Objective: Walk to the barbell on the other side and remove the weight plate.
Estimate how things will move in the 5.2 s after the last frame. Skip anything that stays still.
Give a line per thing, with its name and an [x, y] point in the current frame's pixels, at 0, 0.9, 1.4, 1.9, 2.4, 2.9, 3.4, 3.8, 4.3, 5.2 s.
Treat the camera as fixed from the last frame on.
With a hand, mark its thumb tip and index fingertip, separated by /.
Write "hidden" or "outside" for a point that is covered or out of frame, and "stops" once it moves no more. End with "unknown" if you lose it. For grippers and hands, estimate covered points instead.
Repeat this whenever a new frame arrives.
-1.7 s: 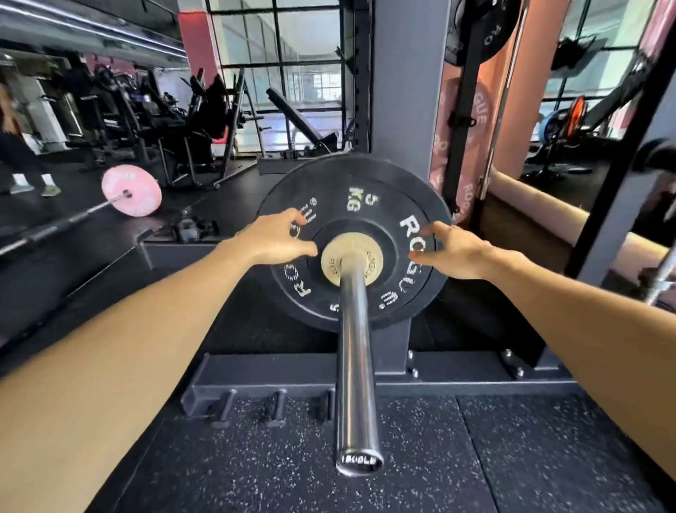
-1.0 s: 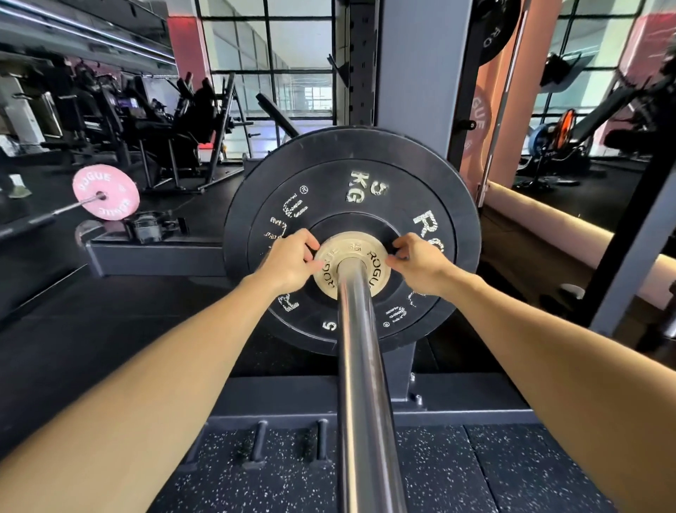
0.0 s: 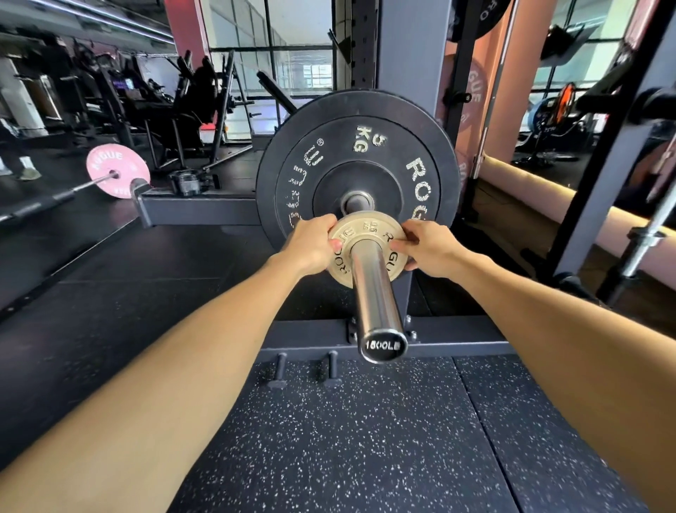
small cream Rogue weight plate: [365, 249] [384, 365] [360, 213] outside hidden hidden hidden hidden hidden outside
left hand: [338, 243]/[335, 242] [341, 331]/[332, 346] [316, 169]/[313, 169] outside unknown
right hand: [393, 244]/[397, 247] [429, 349]/[435, 354] [410, 196]/[412, 194] outside unknown

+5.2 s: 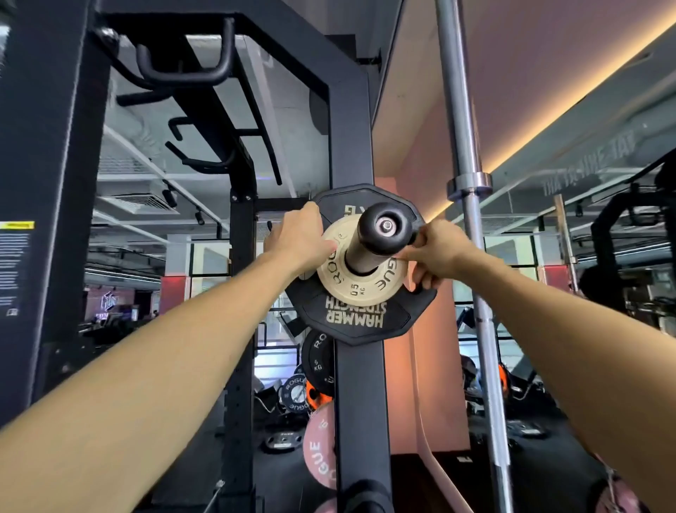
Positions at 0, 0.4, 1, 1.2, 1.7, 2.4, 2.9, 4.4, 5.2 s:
left hand: [330, 244]/[316, 232] [334, 271]/[318, 240] outside outside unknown
right hand: [392, 254]/[414, 263] [392, 267]/[410, 278] outside outside unknown

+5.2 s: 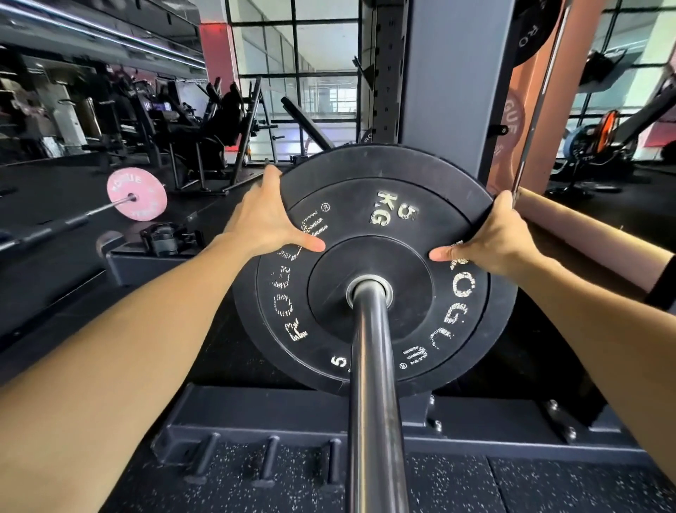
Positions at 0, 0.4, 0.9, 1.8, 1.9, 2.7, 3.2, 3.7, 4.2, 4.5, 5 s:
black Rogue 5 kg bumper plate: [372, 281] [374, 333] outside hidden hidden hidden hidden hidden hidden hidden hidden
left hand: [332, 252]/[284, 191] [313, 310]/[246, 219] outside/[150, 311] unknown
right hand: [431, 259]/[483, 215] [450, 308]/[521, 241] outside unknown

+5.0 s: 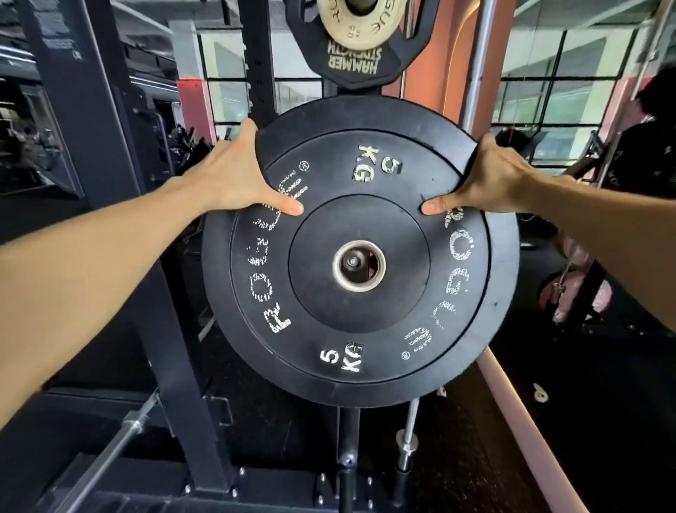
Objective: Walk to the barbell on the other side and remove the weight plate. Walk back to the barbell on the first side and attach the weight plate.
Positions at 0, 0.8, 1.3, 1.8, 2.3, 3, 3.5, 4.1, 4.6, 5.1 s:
black Rogue 5 kg bumper plate: [359, 260] [354, 215] [355, 210] [354, 211] [354, 211] hidden hidden hidden hidden hidden
left hand: [305, 211]/[259, 149] [317, 190]/[281, 143] [317, 186]/[282, 143] [308, 267]/[289, 233] outside outside outside outside outside outside
right hand: [422, 210]/[469, 158] [398, 188]/[437, 150] [393, 184]/[432, 147] [414, 262]/[441, 231] outside outside outside outside outside outside

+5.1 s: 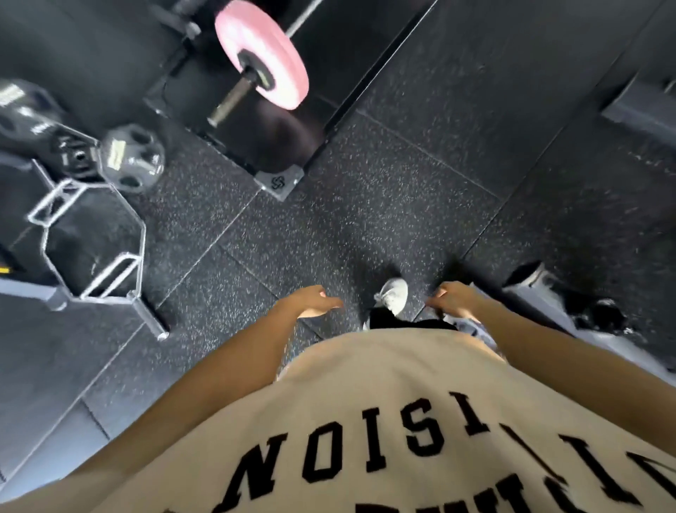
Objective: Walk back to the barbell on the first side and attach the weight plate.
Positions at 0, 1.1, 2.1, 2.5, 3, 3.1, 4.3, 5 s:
left hand: [344, 302]/[323, 295] outside outside outside outside outside outside outside
right hand: [424, 302]/[438, 308] outside outside outside outside outside outside outside

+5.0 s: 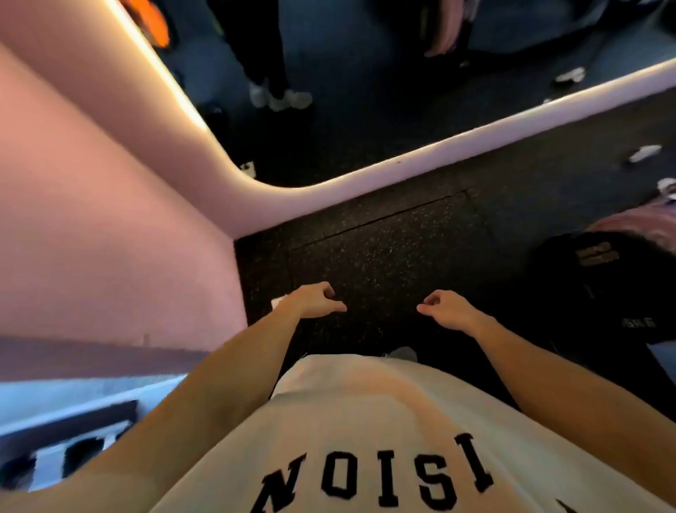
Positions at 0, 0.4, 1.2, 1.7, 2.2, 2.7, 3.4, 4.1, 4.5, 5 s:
left hand: [347, 307]/[333, 296] [418, 270]/[413, 260] outside unknown
right hand: [419, 306]/[425, 302] [482, 320]/[490, 327] outside unknown

